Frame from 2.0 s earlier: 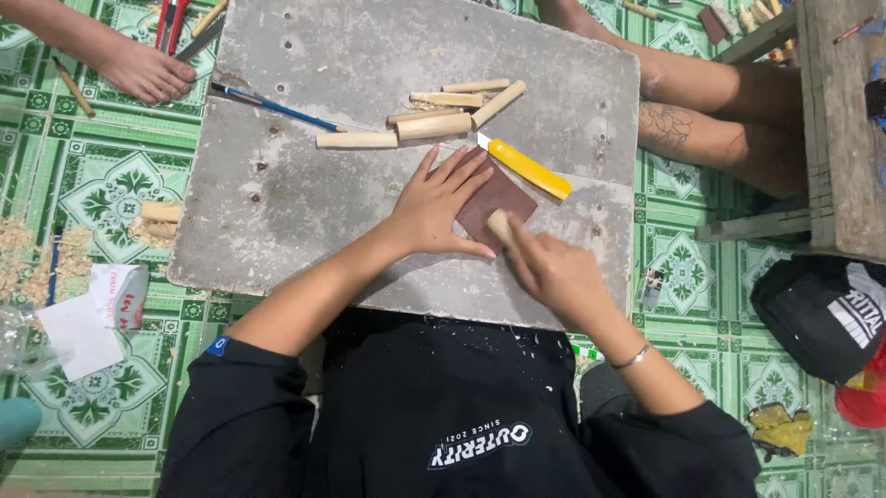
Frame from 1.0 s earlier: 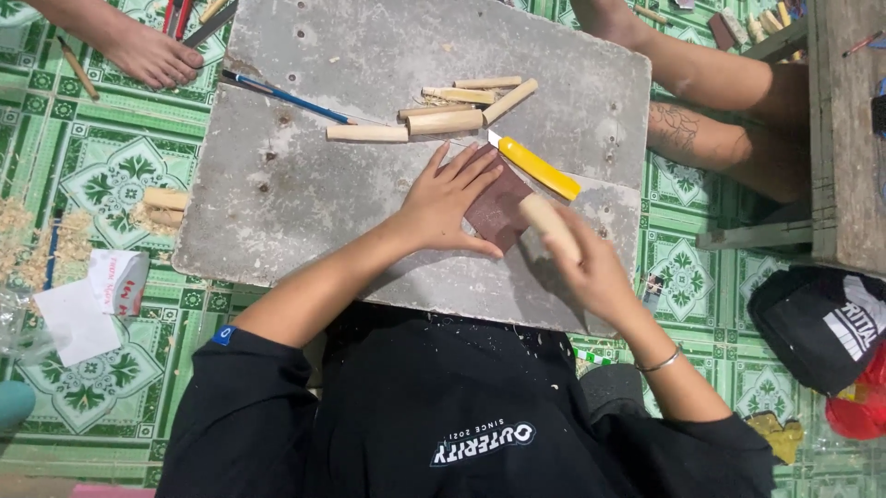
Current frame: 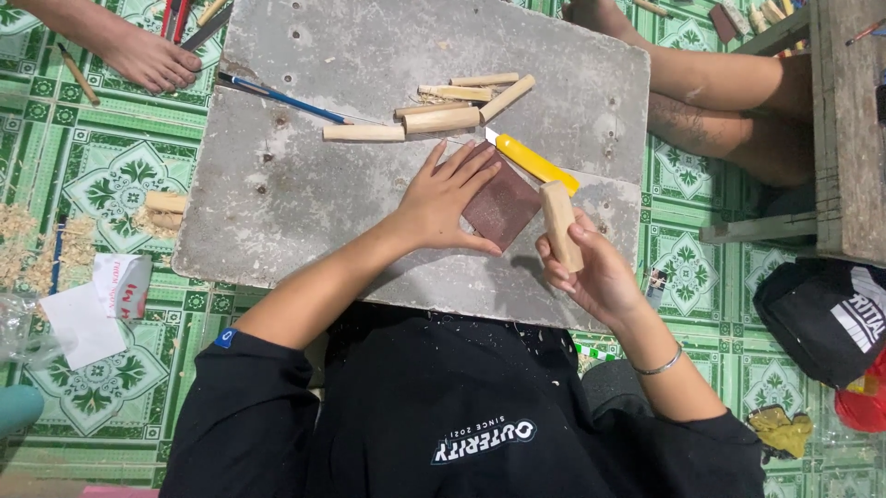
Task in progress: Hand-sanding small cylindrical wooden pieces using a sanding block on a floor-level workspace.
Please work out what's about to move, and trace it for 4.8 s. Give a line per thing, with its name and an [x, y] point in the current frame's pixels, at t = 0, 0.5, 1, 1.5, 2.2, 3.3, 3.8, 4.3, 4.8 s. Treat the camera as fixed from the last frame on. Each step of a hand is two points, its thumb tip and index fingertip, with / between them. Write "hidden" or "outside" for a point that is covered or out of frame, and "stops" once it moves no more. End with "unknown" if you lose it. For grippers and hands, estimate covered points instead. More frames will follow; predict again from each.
thick cylindrical wooden piece: [561, 227] [524, 217] [513, 233] [518, 221] [524, 218] [549, 220] [549, 205] [521, 197] [524, 202]
left hand: [503, 258]/[498, 166] [503, 259]/[498, 167] [502, 257]/[498, 167] [502, 259]/[498, 167] [505, 259]/[498, 169] [502, 256]/[498, 167] [504, 259]/[498, 167] [508, 260]/[496, 150] [508, 260]/[492, 138]
right hand: [576, 229]/[550, 212] [520, 246]/[515, 203] [522, 255]/[515, 218] [516, 244]/[516, 206] [527, 238]/[527, 200] [566, 217]/[532, 222] [558, 223]/[539, 203] [528, 218]/[533, 190] [531, 225]/[534, 204]

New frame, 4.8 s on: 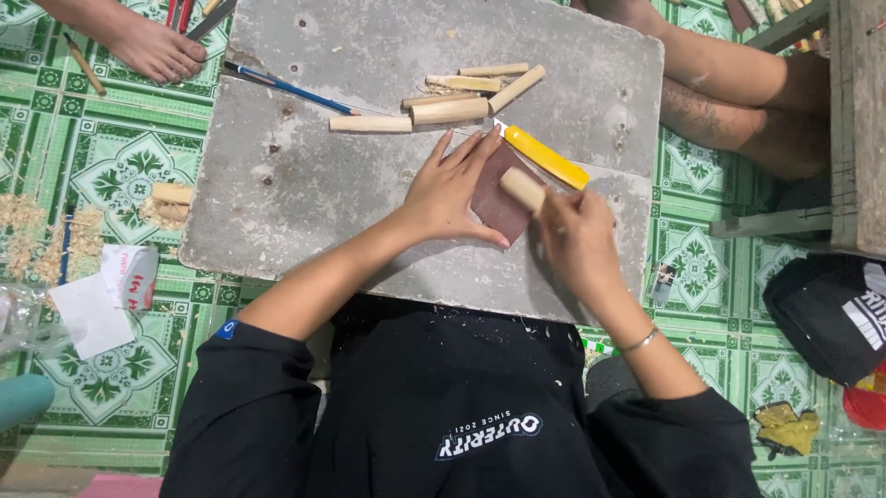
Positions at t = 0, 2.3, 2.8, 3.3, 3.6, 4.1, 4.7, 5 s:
thick cylindrical wooden piece: [532, 195] [622, 124] [626, 156] [602, 169] [605, 170] [579, 204] [553, 206] [547, 205]
right hand: [538, 218]/[542, 197] [632, 142]/[607, 129] [641, 172]/[613, 156] [607, 193]/[585, 166] [588, 199]/[586, 163] [562, 215]/[590, 186] [548, 219]/[558, 187] [541, 220]/[551, 182]

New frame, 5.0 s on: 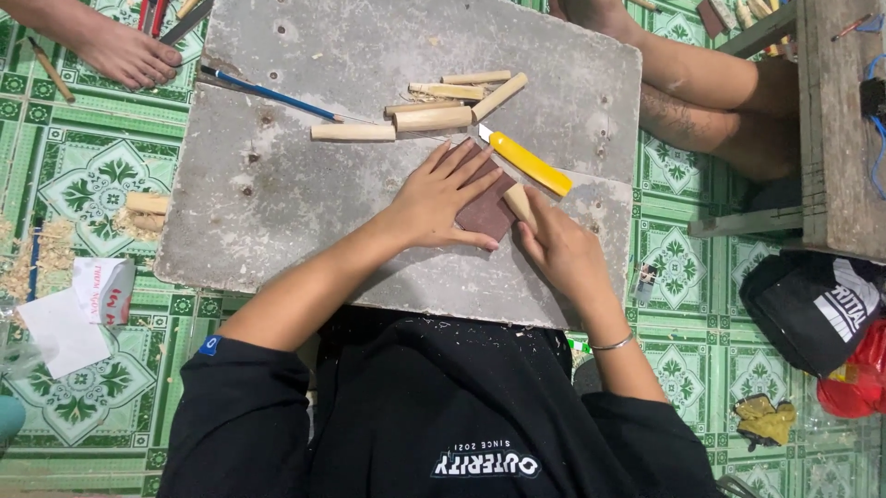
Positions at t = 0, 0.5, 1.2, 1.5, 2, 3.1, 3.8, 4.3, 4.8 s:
thick cylindrical wooden piece: [525, 212] [510, 234] [523, 212] [510, 214] [506, 220] [541, 217] [545, 199] [526, 216] [514, 230]
right hand: [519, 226]/[528, 188] [509, 251]/[505, 216] [519, 233]/[517, 196] [510, 232]/[508, 194] [508, 244]/[504, 205] [536, 233]/[541, 199] [549, 215]/[553, 185] [518, 233]/[538, 203] [511, 246]/[510, 217]

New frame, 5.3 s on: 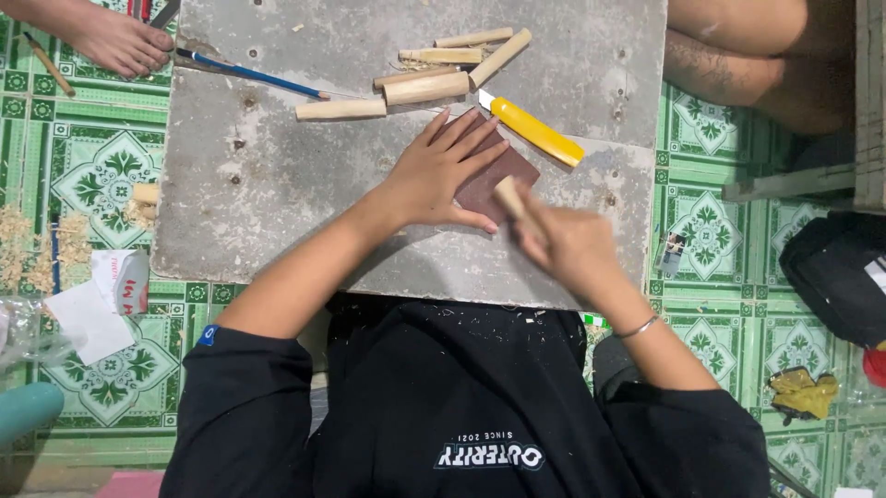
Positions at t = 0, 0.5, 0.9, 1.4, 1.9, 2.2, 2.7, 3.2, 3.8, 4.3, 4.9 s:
thick cylindrical wooden piece: [519, 209] [529, 202] [518, 212] [561, 192] [553, 203] [556, 189] [553, 189] [536, 189] [502, 214] [513, 195] [525, 186]
right hand: [519, 231]/[514, 187] [525, 221]/[522, 179] [519, 230]/[515, 192] [580, 192]/[557, 185] [575, 194]/[538, 206] [576, 187]/[540, 200] [571, 193]/[527, 191] [533, 207]/[541, 162] [501, 236]/[501, 191] [513, 220]/[517, 176] [523, 211]/[528, 167]

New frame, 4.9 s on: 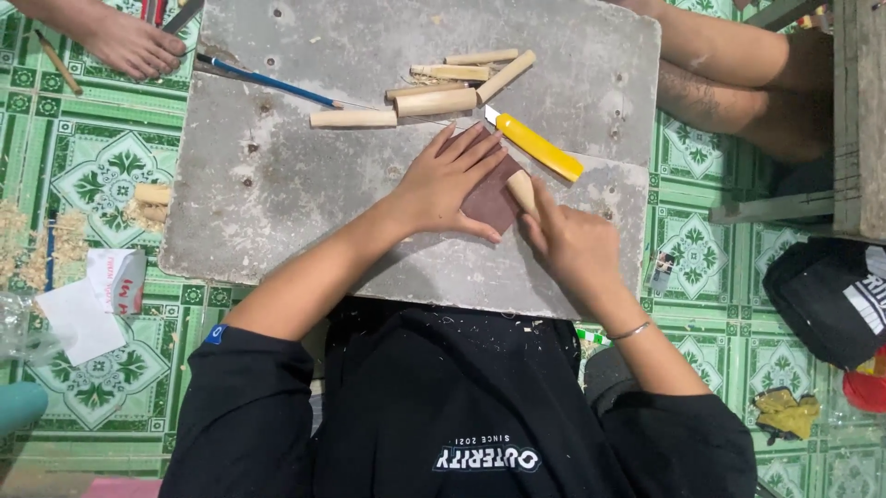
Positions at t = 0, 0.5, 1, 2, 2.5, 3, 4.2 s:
thick cylindrical wooden piece: [527, 198] [507, 221] [514, 209] [528, 193] [508, 216] [560, 186] [526, 183]
left hand: [502, 248]/[504, 153] [499, 249]/[503, 154] [498, 249]/[504, 156] [501, 247]/[503, 154] [496, 245]/[505, 150] [499, 248]/[503, 154] [503, 249]/[499, 128]
right hand: [524, 221]/[530, 180] [510, 245]/[513, 207] [513, 233]/[519, 194] [529, 213]/[537, 178] [504, 237]/[516, 198] [579, 184]/[545, 189] [527, 204]/[538, 171]

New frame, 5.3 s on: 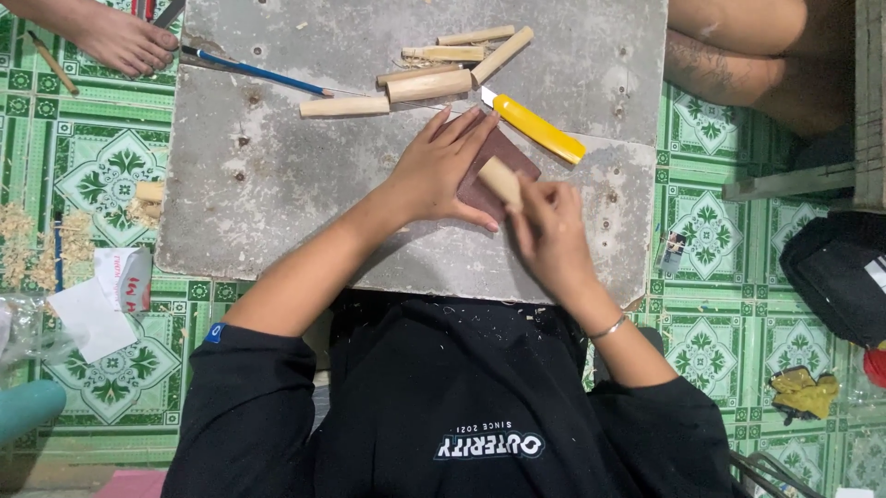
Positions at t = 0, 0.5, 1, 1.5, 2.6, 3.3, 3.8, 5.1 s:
thick cylindrical wooden piece: [507, 187] [501, 206] [508, 193] [539, 176] [519, 177] [549, 185] [555, 182] [533, 184]
right hand: [511, 210]/[515, 178] [505, 228]/[509, 194] [510, 214]/[517, 181] [541, 197]/[553, 166] [528, 197]/[529, 172] [565, 197]/[547, 186] [567, 188]/[544, 174] [530, 202]/[533, 162]

